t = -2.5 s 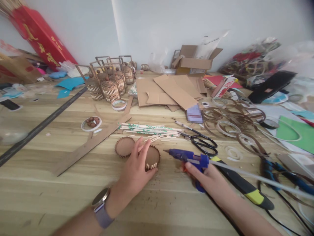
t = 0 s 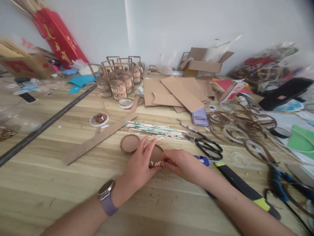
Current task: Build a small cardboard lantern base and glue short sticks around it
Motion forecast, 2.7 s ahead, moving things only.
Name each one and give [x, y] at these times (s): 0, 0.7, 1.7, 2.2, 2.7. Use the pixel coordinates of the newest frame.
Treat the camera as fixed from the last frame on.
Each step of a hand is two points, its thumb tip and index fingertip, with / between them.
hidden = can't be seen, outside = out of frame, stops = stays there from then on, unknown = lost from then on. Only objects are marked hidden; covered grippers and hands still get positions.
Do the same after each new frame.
blue hot glue gun: [202, 162] [202, 162] [201, 166] [199, 165] [206, 152]
right hand: [165, 162]/[164, 166] [164, 162]/[164, 165] [191, 160]/[199, 169] [198, 171]/[205, 177] [204, 163]/[209, 166]

